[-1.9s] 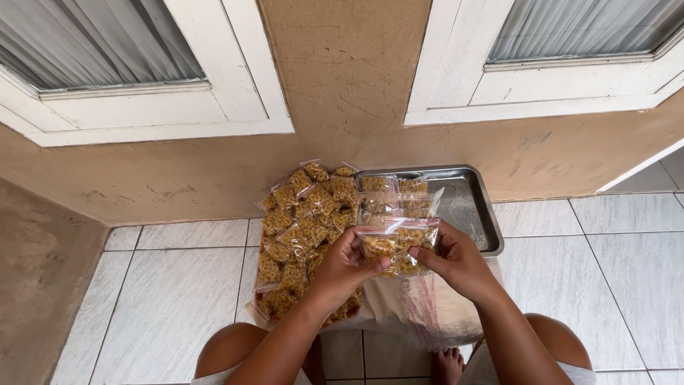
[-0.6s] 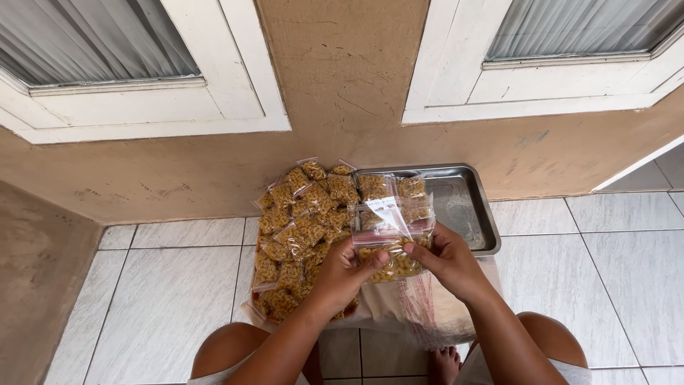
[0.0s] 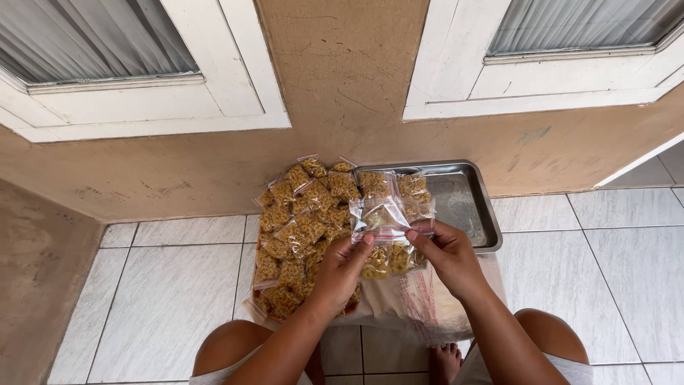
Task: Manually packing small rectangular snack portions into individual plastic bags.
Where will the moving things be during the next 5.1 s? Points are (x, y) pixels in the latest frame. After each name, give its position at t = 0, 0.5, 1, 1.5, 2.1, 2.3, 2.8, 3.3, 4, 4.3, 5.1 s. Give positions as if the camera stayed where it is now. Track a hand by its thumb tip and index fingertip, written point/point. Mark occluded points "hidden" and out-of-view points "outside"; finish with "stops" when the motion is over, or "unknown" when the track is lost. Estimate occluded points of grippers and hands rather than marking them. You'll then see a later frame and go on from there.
left hand: (366, 240)/(378, 252) (393, 265)/(390, 243) (391, 276)/(379, 260) (378, 249)/(375, 234) (355, 231)/(385, 237) (347, 234)/(377, 226) (349, 236)/(342, 210) (347, 239)/(339, 209) (350, 228)/(356, 216) (348, 224)/(354, 214) (355, 229)/(361, 238)
right hand: (411, 236)/(407, 232) (419, 225)/(413, 227) (424, 222)/(418, 222) (396, 257)/(398, 221) (418, 227)/(405, 231) (422, 224)/(411, 223) (426, 220)/(417, 216) (429, 222)/(422, 216) (427, 223)/(424, 211) (416, 227)/(417, 215) (427, 225)/(423, 224)

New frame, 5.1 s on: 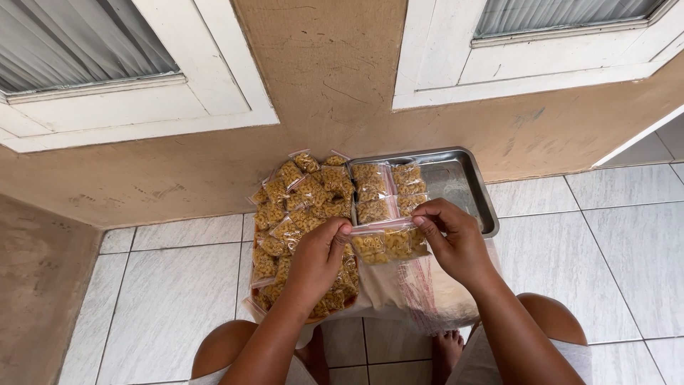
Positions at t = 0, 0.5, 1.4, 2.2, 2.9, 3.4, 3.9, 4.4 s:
left hand: (345, 226)/(352, 234) (390, 275)/(391, 258) (358, 228)/(364, 213) (353, 237)/(347, 230) (348, 240)/(348, 230) (344, 240)/(345, 233) (366, 242)/(362, 226) (357, 242)/(350, 227)
right hand: (418, 218)/(413, 217) (394, 240)/(385, 234) (378, 251)/(381, 225) (403, 232)/(400, 235) (412, 236)/(411, 230) (408, 238)/(409, 232) (406, 235)/(407, 229) (411, 245)/(412, 231)

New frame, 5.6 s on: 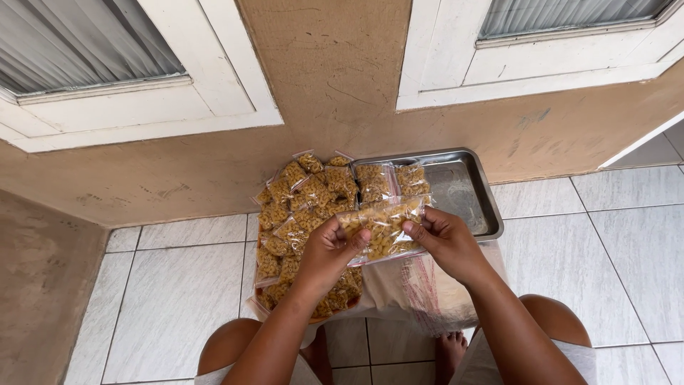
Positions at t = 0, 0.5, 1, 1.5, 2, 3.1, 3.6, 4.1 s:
left hand: (356, 236)/(355, 227) (361, 250)/(352, 222) (358, 246)/(351, 222) (364, 253)/(358, 231) (355, 264)/(346, 237) (369, 249)/(366, 233) (360, 244)/(361, 234) (356, 219)/(348, 199)
right hand: (411, 224)/(407, 231) (405, 238)/(404, 230) (413, 241)/(412, 234) (406, 256)/(402, 241) (391, 264)/(388, 250) (406, 247)/(404, 243) (409, 257)/(403, 239) (433, 247)/(430, 230)

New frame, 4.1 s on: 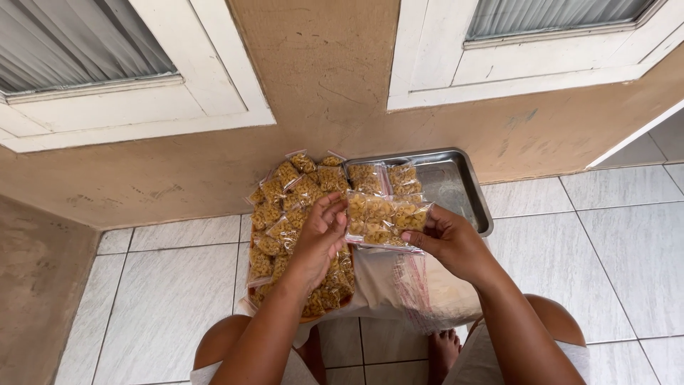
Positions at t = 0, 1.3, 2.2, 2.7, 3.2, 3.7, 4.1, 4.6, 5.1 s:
left hand: (346, 214)/(339, 195) (390, 155)/(391, 147) (385, 151)/(385, 147) (386, 157)/(386, 151) (401, 180)/(393, 156) (395, 189)/(393, 173) (364, 327)/(366, 323) (346, 331)/(355, 325) (349, 296)/(352, 281)
right hand: (423, 243)/(420, 226) (423, 172)/(429, 172) (416, 176)/(423, 177) (423, 188)/(426, 179) (415, 185)/(414, 177) (424, 181)/(427, 169) (447, 209)/(444, 196) (445, 283)/(445, 268) (445, 285)/(449, 279)

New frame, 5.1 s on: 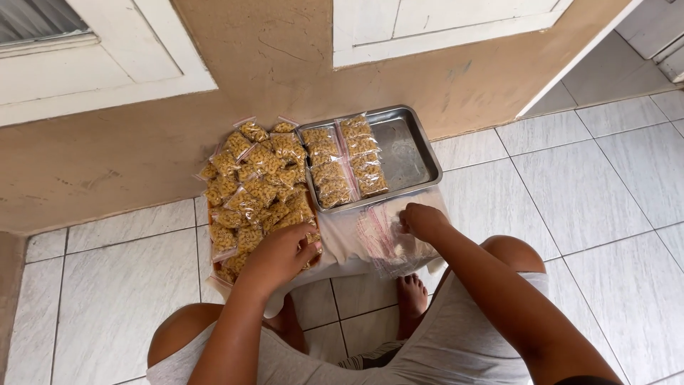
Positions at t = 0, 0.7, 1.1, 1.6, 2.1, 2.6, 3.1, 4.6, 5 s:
empty clear zip bag: (393, 233) (360, 234) (338, 194) (335, 216) (339, 194) (340, 194) (341, 214) (336, 216) (337, 220)
left hand: (315, 246)/(316, 234) (370, 251)/(350, 206) (315, 204)/(311, 192) (325, 228)/(322, 201) (307, 212)/(305, 199) (303, 200)/(309, 191) (301, 198)/(330, 188) (285, 200)/(330, 193) (292, 198)/(330, 196)
right hand: (404, 232)/(407, 227) (360, 208)/(355, 211) (360, 187)/(362, 162) (348, 215)/(351, 212) (365, 179)/(362, 184) (364, 192)/(355, 197) (361, 195)/(354, 203) (366, 192)/(355, 205) (362, 199)/(356, 210)

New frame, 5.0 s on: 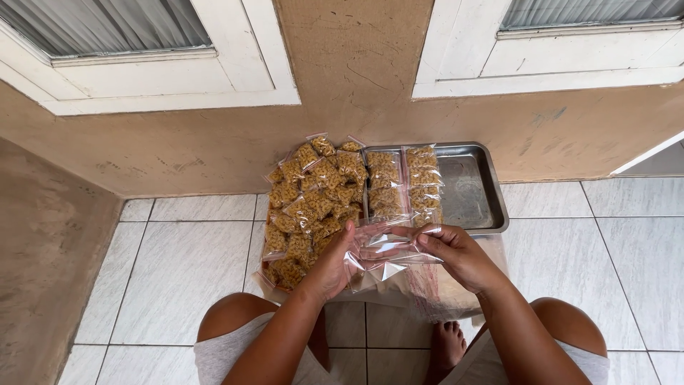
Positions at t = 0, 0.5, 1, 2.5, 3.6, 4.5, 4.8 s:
empty clear zip bag: (389, 250) (389, 251) (386, 248) (364, 217) (232, 157) (226, 153) (229, 151)
left hand: (350, 219)/(386, 223) (349, 218)/(384, 218) (341, 219)/(382, 221) (334, 204)/(356, 203) (190, 170)/(219, 152) (179, 167)/(214, 149) (184, 164)/(217, 147)
right hand: (419, 236)/(411, 245) (430, 233)/(415, 241) (427, 234)/(414, 243) (442, 229)/(421, 218) (364, 247)/(359, 234) (348, 169)/(351, 165) (345, 160)/(355, 152)

